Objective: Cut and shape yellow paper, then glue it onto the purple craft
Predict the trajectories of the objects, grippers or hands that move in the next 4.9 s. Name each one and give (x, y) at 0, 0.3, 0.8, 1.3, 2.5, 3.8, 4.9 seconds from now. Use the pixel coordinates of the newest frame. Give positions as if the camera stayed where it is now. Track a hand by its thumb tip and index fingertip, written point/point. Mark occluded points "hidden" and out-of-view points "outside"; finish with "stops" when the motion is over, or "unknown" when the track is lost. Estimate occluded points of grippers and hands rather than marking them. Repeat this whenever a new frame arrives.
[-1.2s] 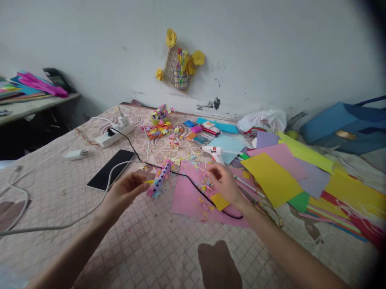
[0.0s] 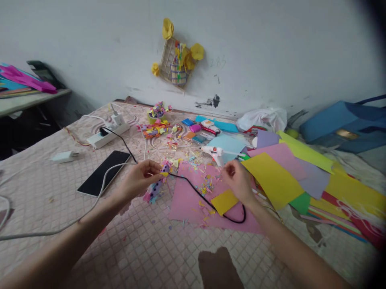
white hot glue gun: (216, 153) (217, 152) (223, 149) (212, 178) (205, 185) (203, 191) (204, 194)
small yellow paper cutout: (165, 174) (160, 178) (164, 182) (168, 188) hidden hidden (168, 186)
left hand: (164, 175)/(161, 171) (160, 179)/(158, 174) (157, 184)/(156, 177) (161, 191)/(164, 188) (163, 193)/(167, 189) (164, 191)/(163, 185) (164, 189)/(161, 179)
right hand: (220, 169)/(222, 168) (215, 162)/(218, 159) (218, 157)/(218, 157) (211, 188)/(210, 186) (204, 195)/(204, 193) (202, 195)/(213, 197) (203, 198)/(206, 196)

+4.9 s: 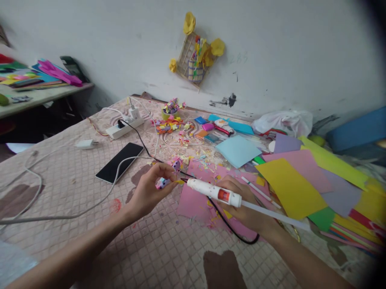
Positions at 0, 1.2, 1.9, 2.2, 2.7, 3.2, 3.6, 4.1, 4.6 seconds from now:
white hot glue gun: (217, 193) (206, 171) (227, 163) (244, 171) (235, 191) (231, 191) (228, 192) (228, 192) (228, 183)
small yellow paper cutout: (180, 181) (203, 190) (202, 190) (195, 189) (187, 184) (186, 185) (185, 186) (185, 186) (181, 181)
left hand: (176, 184)/(173, 174) (203, 190)/(194, 175) (197, 189)/(193, 177) (186, 190)/(191, 190) (177, 189)/(183, 190) (178, 189)/(183, 190) (176, 189)/(183, 189) (176, 190)/(183, 190) (175, 183)/(177, 180)
right hand: (214, 197)/(218, 197) (208, 189)/(214, 176) (224, 183)/(225, 175) (236, 190)/(236, 185) (235, 208)/(235, 217) (231, 210)/(218, 196) (229, 211)/(217, 192) (229, 210)/(218, 189) (230, 195)/(225, 194)

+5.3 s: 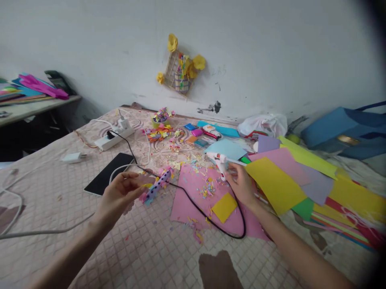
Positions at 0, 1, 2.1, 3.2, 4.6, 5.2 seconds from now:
small yellow paper cutout: (148, 185) (149, 183) (165, 180) (169, 179) stops
purple dotted paper craft: (157, 185) (157, 185) (164, 176) stops
left hand: (146, 187)/(139, 177) (147, 186)/(143, 175) (162, 181)/(162, 171) (162, 181)/(166, 175) (165, 181)/(167, 173) (165, 182)/(167, 173)
right hand: (227, 173)/(228, 167) (180, 174)/(178, 171) (172, 170)/(175, 172) stops

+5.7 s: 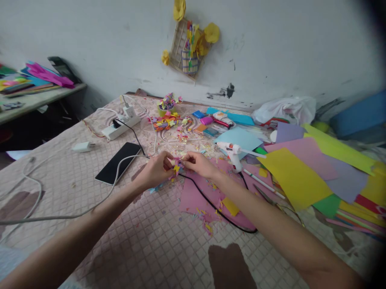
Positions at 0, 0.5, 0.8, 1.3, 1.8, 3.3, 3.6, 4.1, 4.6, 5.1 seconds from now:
purple dotted paper craft: (175, 165) (175, 166) (167, 170) (162, 175) (163, 173) (164, 174) stops
left hand: (172, 172)/(176, 161) (173, 170)/(173, 158) (174, 168)/(171, 155) (173, 169)/(171, 158) (174, 167)/(170, 156) (174, 166)/(171, 158) (170, 164)/(167, 157) (198, 183)/(196, 184) (230, 204)/(228, 207) (228, 213)/(229, 213)
right hand: (181, 163)/(185, 164) (191, 158)/(192, 158) (205, 169)/(205, 169) (232, 202)/(229, 201) (251, 218)/(246, 220) (251, 219)/(247, 223) (254, 217)/(248, 220) (272, 205)/(267, 205) (247, 216)/(237, 206) (248, 216)/(238, 210)

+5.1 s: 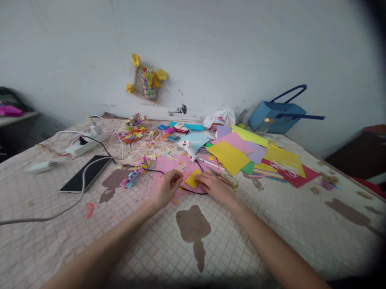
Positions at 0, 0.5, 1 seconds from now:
left hand: (182, 180)/(183, 180) (185, 184)/(186, 171) (187, 188)/(189, 181)

